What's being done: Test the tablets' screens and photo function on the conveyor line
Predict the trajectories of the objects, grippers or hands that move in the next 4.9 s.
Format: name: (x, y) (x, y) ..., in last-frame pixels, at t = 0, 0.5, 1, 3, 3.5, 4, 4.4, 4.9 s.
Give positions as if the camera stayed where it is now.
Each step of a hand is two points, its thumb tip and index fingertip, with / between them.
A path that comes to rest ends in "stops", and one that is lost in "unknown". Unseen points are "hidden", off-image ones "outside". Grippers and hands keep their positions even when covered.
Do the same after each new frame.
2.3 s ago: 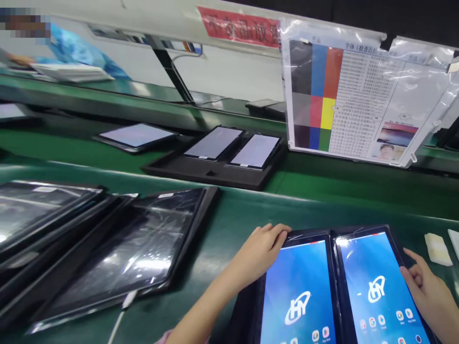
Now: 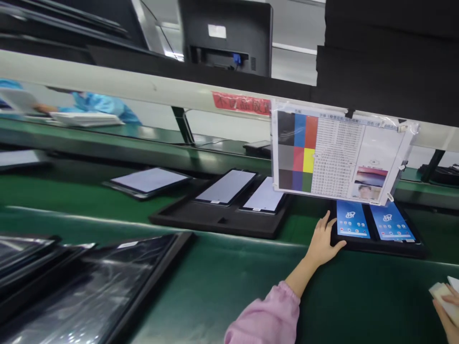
black tray with two tablets: (233, 203) (235, 206) (236, 205) outside stops
left hand: (342, 241)/(336, 220) (285, 231)/(280, 224) (289, 227)/(292, 225) (212, 306)/(220, 269) (215, 322)/(238, 266) (219, 325)/(237, 264) (218, 343)/(236, 267) outside/(228, 289)

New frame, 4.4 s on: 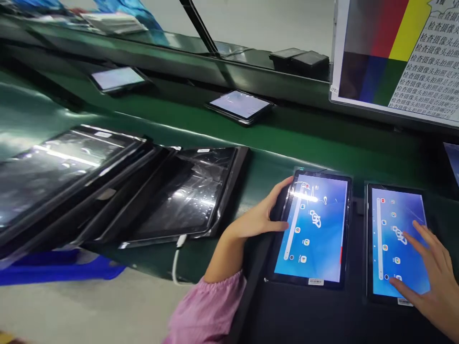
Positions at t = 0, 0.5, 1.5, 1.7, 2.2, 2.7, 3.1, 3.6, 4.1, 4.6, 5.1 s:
left hand: (291, 225)/(292, 177) (293, 262)/(290, 192) (291, 252)/(287, 192) (290, 251)/(286, 191) (289, 252)/(287, 191) (294, 206)/(289, 181) (305, 174)/(302, 163) (308, 177)/(302, 167) (302, 175)/(299, 165) (287, 215)/(291, 169) (284, 217)/(289, 169)
right hand: (395, 272)/(402, 236) (399, 263)/(416, 225) (410, 249)/(421, 223) (414, 249)/(417, 233) (420, 247)/(422, 254) (410, 243)/(404, 236) (389, 203)/(381, 194) (389, 204)/(381, 192) (392, 204)/(381, 195) (380, 224)/(379, 201) (379, 221)/(382, 197)

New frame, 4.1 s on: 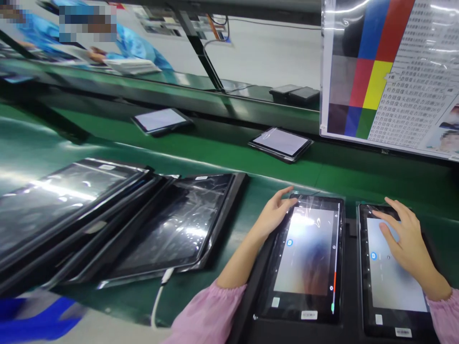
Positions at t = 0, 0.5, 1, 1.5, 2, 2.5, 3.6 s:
black tray with two tablets: (350, 285) (350, 285) (350, 285) (350, 285) (350, 285) (350, 285) (376, 300)
left hand: (297, 199)/(293, 189) (281, 241)/(286, 194) (278, 244)/(284, 194) (279, 241)/(284, 193) (279, 241)/(284, 192) (279, 262)/(272, 212) (299, 193)/(294, 203)
right hand: (383, 224)/(373, 215) (373, 245)/(371, 222) (373, 243)/(373, 217) (381, 253)/(383, 222) (382, 287)/(379, 247) (386, 289)/(386, 246) (408, 220)/(402, 220)

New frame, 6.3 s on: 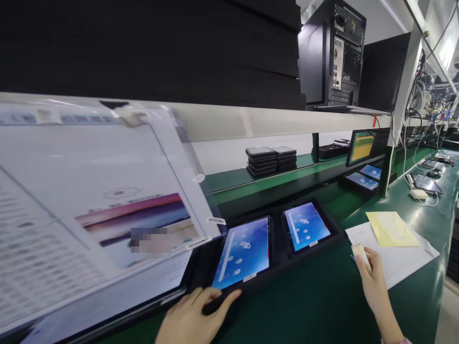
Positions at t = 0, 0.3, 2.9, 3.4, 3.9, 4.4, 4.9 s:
black tray with two tablets: (276, 247) (289, 230) (312, 216) stops
black tablet in protective film: (122, 298) (122, 298) (213, 250) (202, 285) outside outside outside
small pale yellow pad: (360, 255) (348, 260) (347, 280) stops
left hand: (243, 285)/(227, 298) (273, 261)/(259, 273) (186, 277)/(173, 294) (191, 332)/outside outside outside outside
right hand: (359, 254)/(362, 250) (346, 264)/(349, 256) (259, 319)/(241, 322) (274, 284)/(276, 272) (290, 273)/(291, 259) (287, 278)/(285, 272) (277, 290)/(273, 285)

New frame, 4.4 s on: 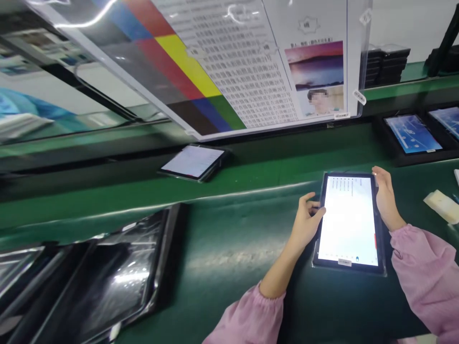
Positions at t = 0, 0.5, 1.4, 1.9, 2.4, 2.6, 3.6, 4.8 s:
black tablet in protective film: (349, 221) (352, 228) (351, 230) (351, 230) (352, 230) (352, 230) (353, 235) hidden
black tablet in protective film: (193, 161) (193, 161) (193, 161) (193, 161) (184, 156) (191, 155) (216, 284) (248, 267)
left hand: (325, 208)/(314, 195) (332, 252)/(312, 206) (252, 186)/(235, 179) (231, 168)/(214, 172) (209, 160)/(209, 160) (202, 166)/(200, 166) (234, 204)/(237, 195) (210, 287)/(206, 258)
right hand: (379, 173)/(374, 170) (371, 177)/(365, 172) (371, 182)/(368, 178) unknown

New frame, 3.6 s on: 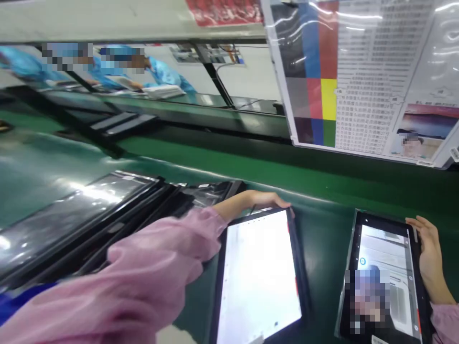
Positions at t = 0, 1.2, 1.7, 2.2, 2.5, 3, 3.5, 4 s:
black tablet in protective film: (384, 282) hidden (378, 284) (373, 284) (374, 282) (371, 282) stops
black tablet in protective film: (260, 275) (283, 270) stops
left hand: (282, 202)/(286, 194) (245, 273)/(246, 242) (257, 298)/(261, 243) (286, 286)/(294, 262) (333, 299)/(344, 280) (341, 237)/(349, 221) (329, 238)/(349, 222) (323, 264)/(343, 258)

